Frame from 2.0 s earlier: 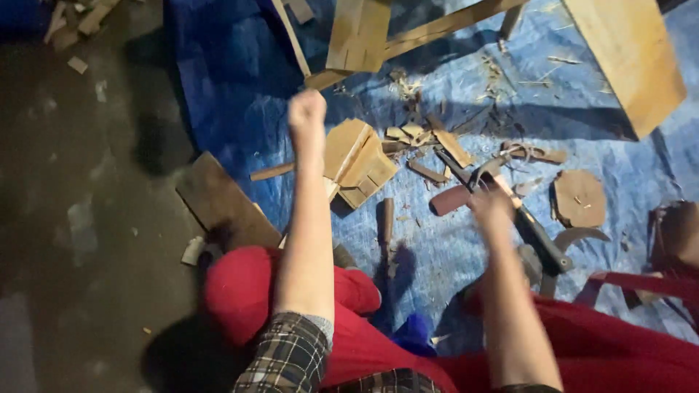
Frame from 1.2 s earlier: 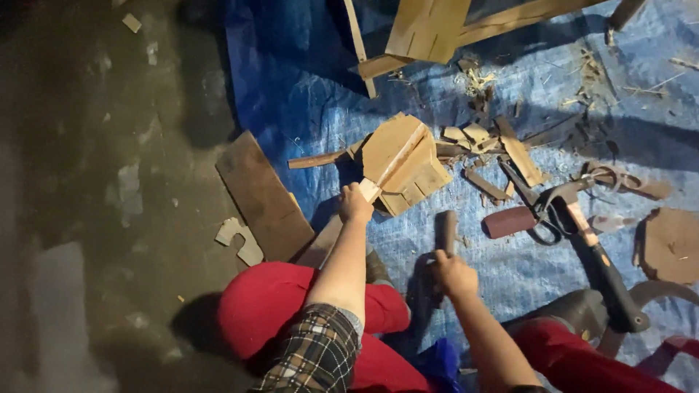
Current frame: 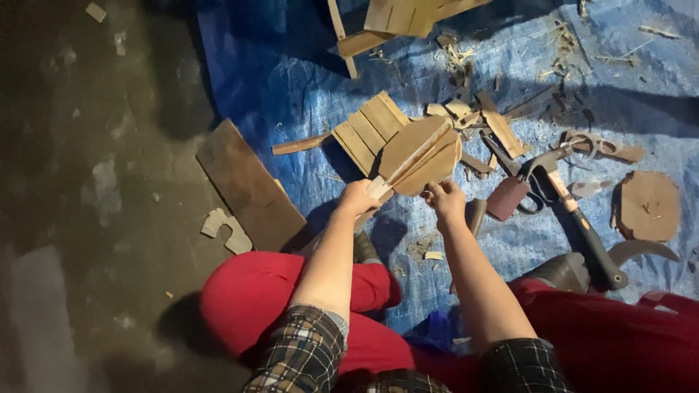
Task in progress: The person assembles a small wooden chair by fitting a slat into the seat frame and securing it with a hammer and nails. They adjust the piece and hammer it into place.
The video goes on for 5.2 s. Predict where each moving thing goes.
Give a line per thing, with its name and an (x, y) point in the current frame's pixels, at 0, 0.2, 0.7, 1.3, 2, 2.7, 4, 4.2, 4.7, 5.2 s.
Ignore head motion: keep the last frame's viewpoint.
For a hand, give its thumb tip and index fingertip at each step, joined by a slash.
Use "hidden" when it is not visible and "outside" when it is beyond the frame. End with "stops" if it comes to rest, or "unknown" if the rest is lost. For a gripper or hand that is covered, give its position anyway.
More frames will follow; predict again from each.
pale plank with octagonal slatted board: (389, 179) (393, 177) (397, 172) (395, 134) (430, 156) (442, 180) (432, 202) (439, 201) (415, 198) (336, 136)
tan plank with rounded brown board: (411, 183) (410, 182) (407, 189) (407, 205) stops
short wide slat with angled end: hidden hidden hidden hidden (552, 159) hidden (537, 166) (540, 167) (527, 182) (513, 203)
left hand: (381, 207)/(372, 187) (385, 203)/(376, 185) (391, 198)/(380, 181) (391, 172)/(380, 155) (409, 179)/(415, 181) (428, 185)/(425, 195) (425, 206)/(425, 194) (433, 210)/(429, 199) (416, 202)/(412, 190) (340, 131)/(335, 132)
right hand: (429, 183)/(434, 181) (436, 177)/(439, 176) (446, 184)/(447, 183) (441, 196)/(442, 193) (537, 172)/(549, 164) (498, 173)/(503, 175) (527, 181)/(532, 172) (519, 183)/(528, 175) (522, 193)/(526, 186) (469, 203)/(469, 195)

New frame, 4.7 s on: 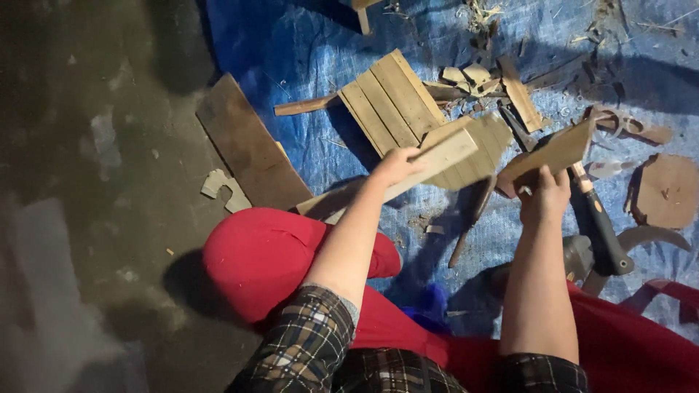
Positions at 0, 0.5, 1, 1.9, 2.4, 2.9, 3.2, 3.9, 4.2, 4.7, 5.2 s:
pale plank with octagonal slatted board: (426, 165) (336, 84) (264, 71) (382, 112) (392, 114) (377, 123) (372, 124) (361, 131) (368, 128) (389, 127) (410, 116)
tan plank with rounded brown board: (428, 160) (428, 160) (390, 143) (579, 114) (576, 125) stops
short wide slat with angled end: (549, 154) (531, 178) (515, 198) stops
long narrow slat with rough edge: (520, 95) (520, 95) (520, 95) (520, 95) (520, 77) (464, 80) (440, 103) (429, 109) (434, 112) (450, 127) (471, 122)
left hand: (427, 169)/(423, 157) (350, 87)/(345, 88) (283, 88)/(281, 82) (382, 134)/(376, 134) (387, 138)/(375, 127) (385, 145)/(374, 136) (388, 142)/(374, 136) (386, 145)/(375, 140) (388, 144)/(375, 139) (382, 131)/(370, 128) (470, 145)/(448, 124)
right hand: (542, 165)/(547, 158) (482, 173)/(483, 166) (409, 177)/(398, 170) (548, 135)/(544, 117) (525, 111)/(530, 103) (465, 118)/(469, 116) (440, 141)/(452, 130) (446, 145)/(447, 132) (445, 150)/(448, 141) (456, 169)/(458, 162) (459, 170)/(465, 170)

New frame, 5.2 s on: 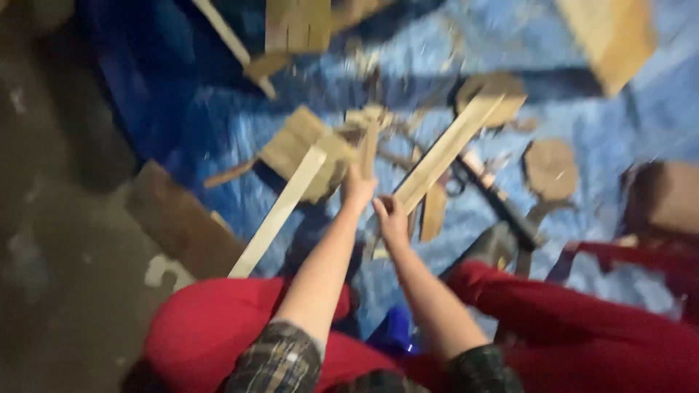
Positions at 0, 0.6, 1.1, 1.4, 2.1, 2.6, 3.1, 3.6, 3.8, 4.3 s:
tan plank with rounded brown board: (455, 140) (472, 107) (547, 112) (531, 121) stops
short wide slat with angled end: (433, 212) (433, 212) (433, 212) (433, 212) (433, 193) (436, 203) stops
long narrow slat with rough edge: (368, 153) (342, 81) (276, 183) (259, 194) (242, 188) (300, 164) (425, 108) (428, 137) (420, 162) (416, 196)
left hand: (377, 170)/(356, 156) (343, 147)/(336, 115) (298, 206)/(313, 184) (274, 213)/(293, 189) (250, 212)/(272, 195) (304, 186)/(308, 166) (416, 115)/(428, 111) (429, 170)/(425, 140) (407, 190)/(408, 180) (412, 205)/(405, 211)
right hand: (377, 192)/(384, 190) (433, 160)/(449, 158) (583, 189)/(597, 190) (561, 189)/(585, 182) (433, 187)/(438, 180) (464, 174)/(469, 172) (669, 183)/(667, 144) (639, 325)/(585, 270) (606, 282)/(577, 252) (432, 199)/(436, 178)

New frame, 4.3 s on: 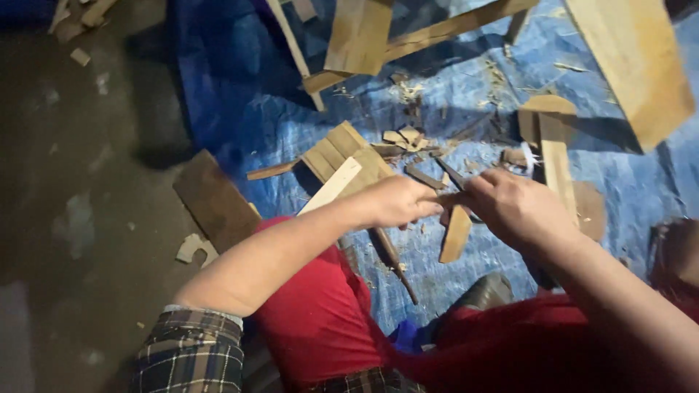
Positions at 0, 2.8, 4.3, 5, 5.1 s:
long narrow slat with rough edge: (446, 201) (436, 190) (429, 202) (404, 170) (392, 160)
left hand: (441, 209)/(432, 216) (421, 190)/(418, 179) (410, 220)/(418, 199) (386, 171)/(401, 191) (372, 161)/(396, 177)

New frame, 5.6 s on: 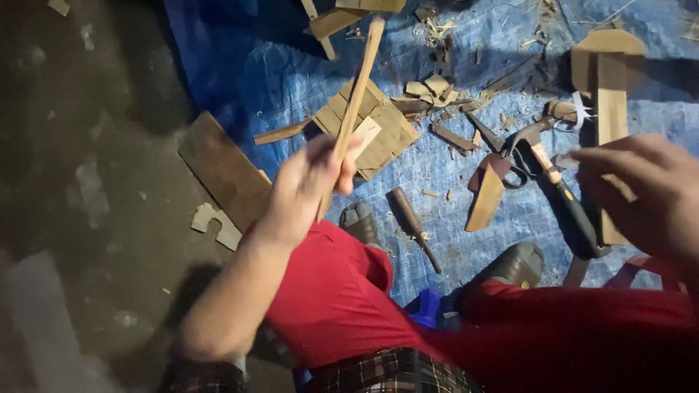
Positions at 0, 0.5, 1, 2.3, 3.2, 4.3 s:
pale plank with octagonal slatted board: (358, 143) (358, 143) (358, 143) (343, 163) (360, 185) (350, 186)
long narrow slat with rough edge: (352, 115) (297, 211) (312, 193) (366, 192) stops
small dark brown wood strip: (453, 138) (453, 138) (451, 129) (456, 160) (447, 185) (393, 149)
left hand: (333, 157)/(361, 143) (296, 243)/(324, 218) (320, 223)/(334, 196) (341, 165)/(327, 154) (357, 177)/(354, 175) (347, 177)/(346, 176)
right hand: (581, 178)/(569, 156) (512, 184)/(519, 182) (457, 153)/(448, 148) (457, 173)/(460, 165) (435, 191)/(440, 186) (403, 174)/(411, 165)

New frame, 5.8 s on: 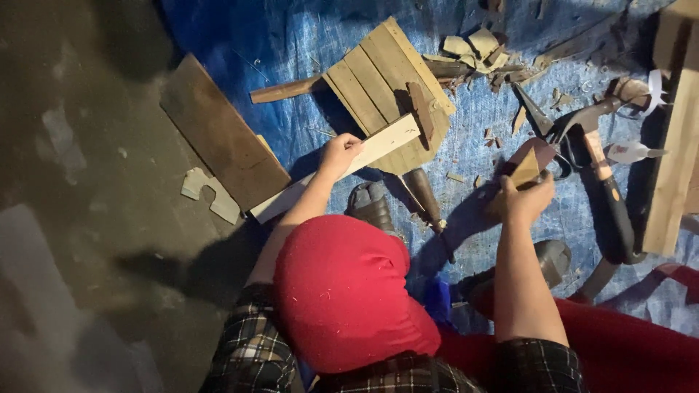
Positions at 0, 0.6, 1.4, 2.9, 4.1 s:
short wide slat with angled end: (520, 179) (408, 147) (353, 111) (375, 116) (369, 111)
left hand: (364, 144)/(361, 140) (393, 169)/(392, 143) (338, 121)/(342, 113) (363, 137)/(363, 120) (363, 125)/(358, 113)
right hand: (503, 177)/(552, 172) (419, 130)/(449, 128) (423, 129)/(432, 127) (428, 127)/(439, 120) (419, 121)/(417, 107)

